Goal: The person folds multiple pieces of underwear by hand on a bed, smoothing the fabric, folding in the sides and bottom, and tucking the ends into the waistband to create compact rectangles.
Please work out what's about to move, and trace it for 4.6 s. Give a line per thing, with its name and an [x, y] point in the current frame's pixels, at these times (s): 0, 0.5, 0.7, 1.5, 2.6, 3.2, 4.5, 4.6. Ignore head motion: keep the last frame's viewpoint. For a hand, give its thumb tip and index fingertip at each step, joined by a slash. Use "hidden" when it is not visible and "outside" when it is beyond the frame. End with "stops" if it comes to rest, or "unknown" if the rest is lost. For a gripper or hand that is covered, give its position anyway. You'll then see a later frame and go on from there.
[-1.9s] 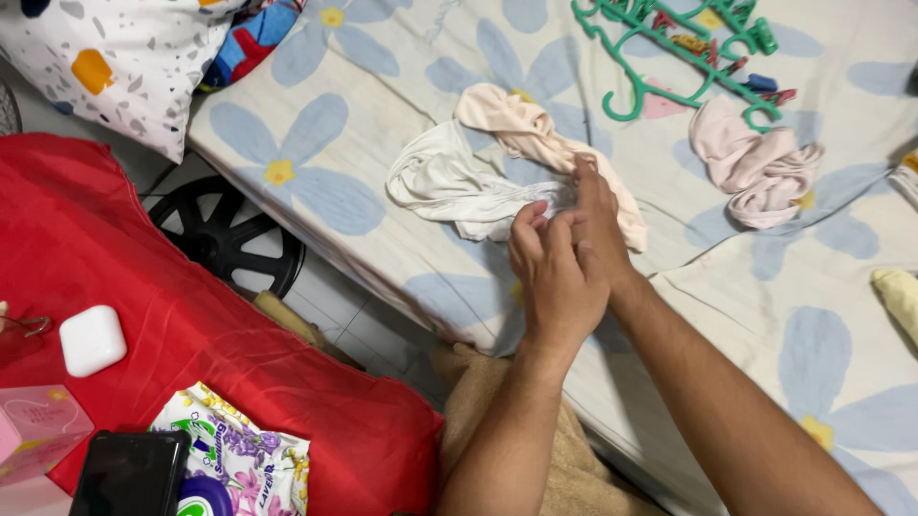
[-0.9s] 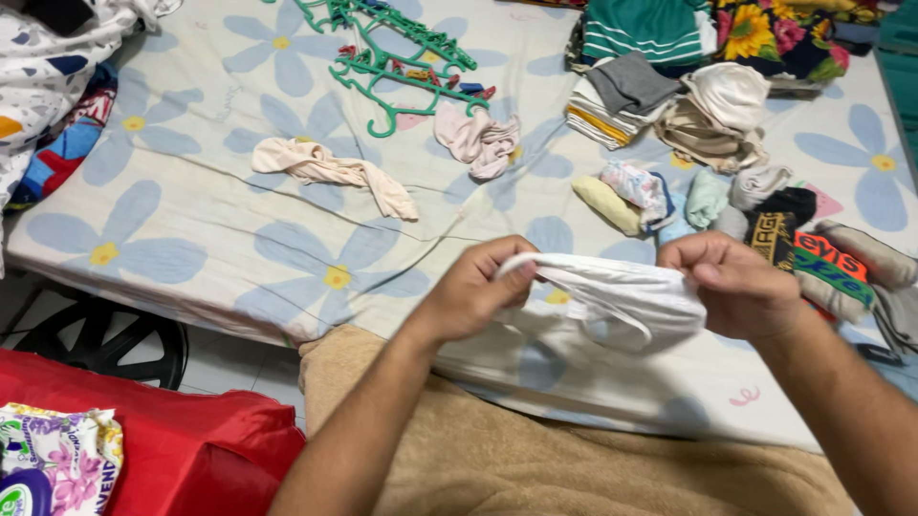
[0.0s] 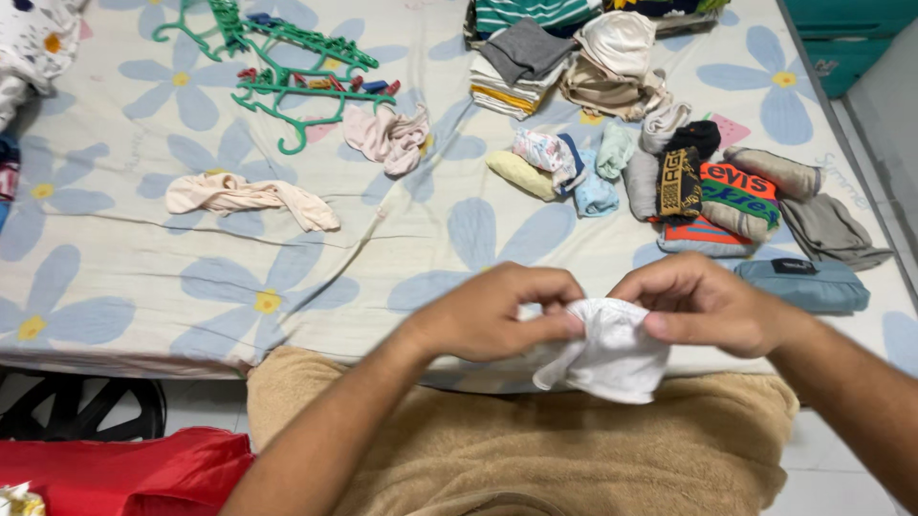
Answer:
white underwear: [605, 348] [563, 323] [539, 296] [492, 335] [374, 282] [440, 310] [473, 275] [478, 273]
left hand: [580, 339]/[583, 321] [406, 310]/[395, 304] [363, 289]/[376, 291] [540, 259]/[573, 210] [271, 223]/[257, 212] [295, 237]/[296, 227] [411, 225]/[413, 219] [436, 231]/[438, 217]
right hand: [649, 327]/[612, 323] [739, 271]/[752, 295] [735, 273]/[745, 293] [571, 273]/[537, 245] [611, 305]/[581, 292] [678, 289]/[644, 273] [570, 237]/[574, 224] [574, 235]/[587, 220]

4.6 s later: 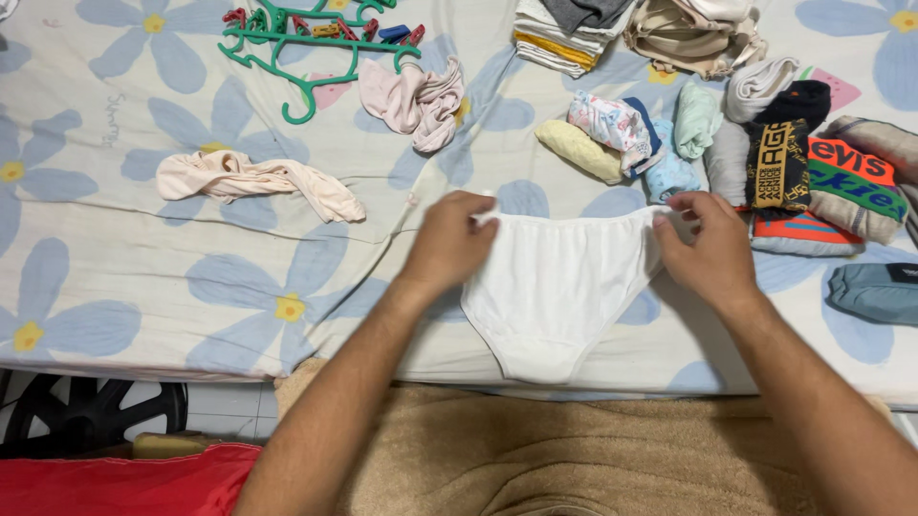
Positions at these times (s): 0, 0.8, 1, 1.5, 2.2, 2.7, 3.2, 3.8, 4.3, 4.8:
white underwear: [556, 287] [552, 301] [533, 314] [530, 292] [552, 272] [540, 281] [571, 323] [591, 332] [597, 331] [589, 325]
left hand: [492, 222]/[492, 202] [561, 227]/[561, 217] [541, 222]/[533, 211] [506, 227]/[515, 219] [536, 305]/[532, 293] [533, 249]/[530, 226] [534, 319]/[509, 279] [560, 352]/[573, 324] [565, 351]/[595, 331] [569, 348]/[583, 346]
right hand: [658, 222]/[672, 202] [581, 231]/[596, 218] [538, 270]/[544, 231] [537, 345]/[539, 272] [571, 328]/[564, 310] [552, 332]/[536, 318] [627, 352]/[618, 353] [595, 363]/[637, 344] [605, 356]/[611, 347] [584, 360]/[589, 337]

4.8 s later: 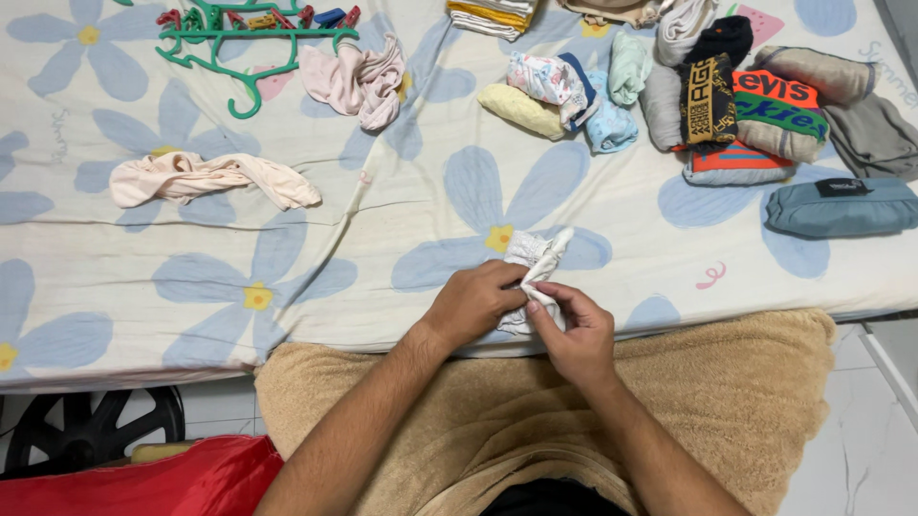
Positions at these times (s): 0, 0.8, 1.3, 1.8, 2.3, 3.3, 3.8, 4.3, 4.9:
white underwear: [535, 272] [513, 271] [521, 277] [521, 291] [515, 288] [540, 266] [581, 301] [609, 340] [567, 377]
left hand: [517, 298]/[530, 294] [507, 308]/[513, 306] [529, 317]/[524, 309] [504, 280]/[514, 275] [490, 266]/[501, 258] [493, 243]/[516, 251] [547, 268]/[555, 279] [585, 340]/[567, 342] [567, 344]/[554, 341]
right hand: [532, 307]/[536, 285] [523, 317]/[512, 302] [522, 307]/[525, 297] [524, 274]/[526, 267] [518, 287]/[518, 279] [527, 286]/[523, 272] [646, 267]/[562, 285] [664, 276]/[593, 292] [610, 372]/[552, 378]

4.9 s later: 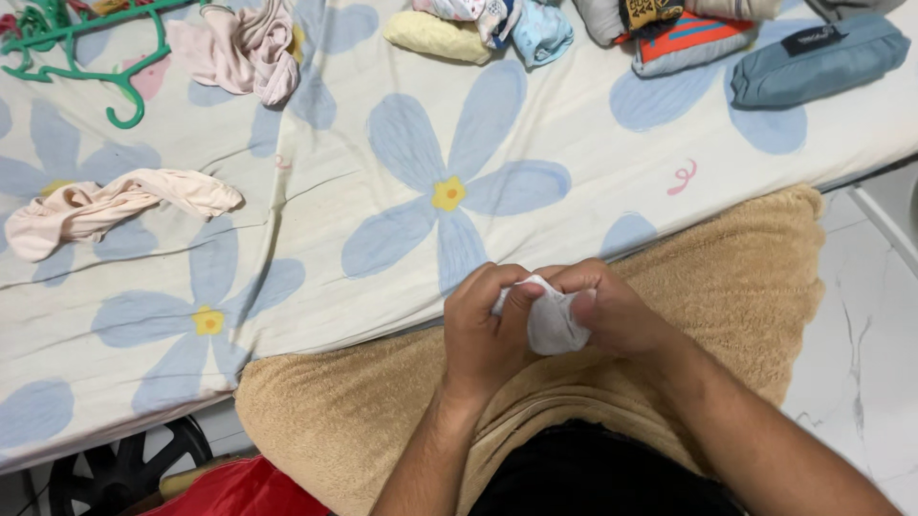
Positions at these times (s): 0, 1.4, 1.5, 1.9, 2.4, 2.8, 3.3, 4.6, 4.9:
white underwear: [549, 315] [512, 63] [510, 38] stops
pale pink patterned underwear: [241, 50] [241, 50] [241, 50] [241, 50] outside [207, 178] [351, 168] [437, 147] [436, 178]
left hand: [542, 282]/[529, 281] [446, 141]/[429, 120] [428, 142]/[410, 123] [231, 200]/[222, 194] [217, 187]/[211, 185] [207, 200]/[122, 178] [249, 183]/[239, 163] [319, 228]/[308, 173] [404, 243]/[402, 241]
right hand: [592, 301]/[537, 318] [558, 52]/[547, 51] [537, 91]/[542, 33] [488, 138]/[478, 113] [272, 44]/[261, 34] [242, 144]/[223, 132] [463, 69]/[450, 8] [629, 182]/[614, 174] [550, 235]/[546, 228]

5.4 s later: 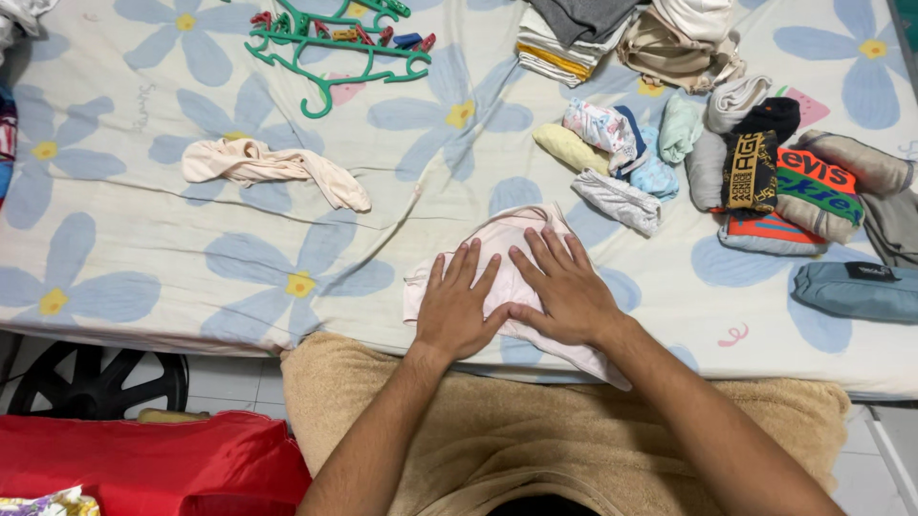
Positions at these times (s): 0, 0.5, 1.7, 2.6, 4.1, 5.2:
pale pink patterned underwear: [509, 280] [540, 296] [520, 335] [598, 386] [550, 313] [514, 312]
left hand: [511, 307]/[495, 256] [465, 323]/[462, 311] [344, 220]/[353, 216] [309, 322]/[342, 316] [538, 304]/[541, 287] [523, 279]/[524, 243]
right hand: [511, 310]/[513, 249] [627, 387]/[656, 368] [711, 411]/[710, 371] [900, 375]/[901, 360] [605, 270]/[613, 262] [494, 376]/[511, 300]

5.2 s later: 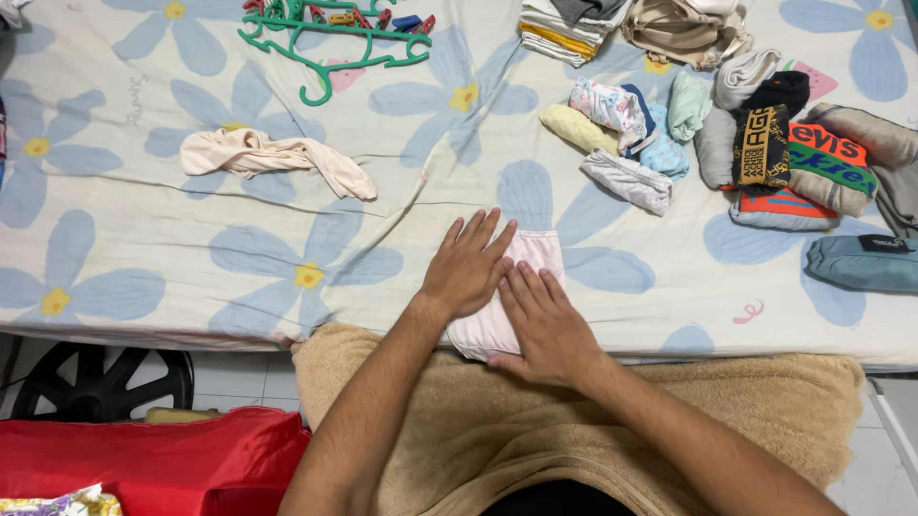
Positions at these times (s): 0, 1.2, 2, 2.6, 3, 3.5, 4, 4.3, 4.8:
pale pink patterned underwear: [505, 294] [507, 299] [518, 300] [554, 287] [576, 283] [580, 278] [563, 270] [561, 271] [551, 267]
left hand: [512, 260]/[512, 225] [520, 396]/[501, 337] [511, 266]/[501, 231] [525, 284]/[505, 281] [564, 294]/[548, 275] [536, 306]/[565, 298] [533, 300]/[544, 292] [528, 295]/[532, 290] [527, 300]/[536, 300]
right hand: [487, 359]/[501, 282] [518, 354]/[518, 338] [514, 371]/[501, 334] [585, 310]/[568, 288] [579, 318]/[623, 286] [580, 314]/[586, 296] [557, 313]/[545, 288] [547, 295]/[547, 283] [534, 325]/[537, 313]

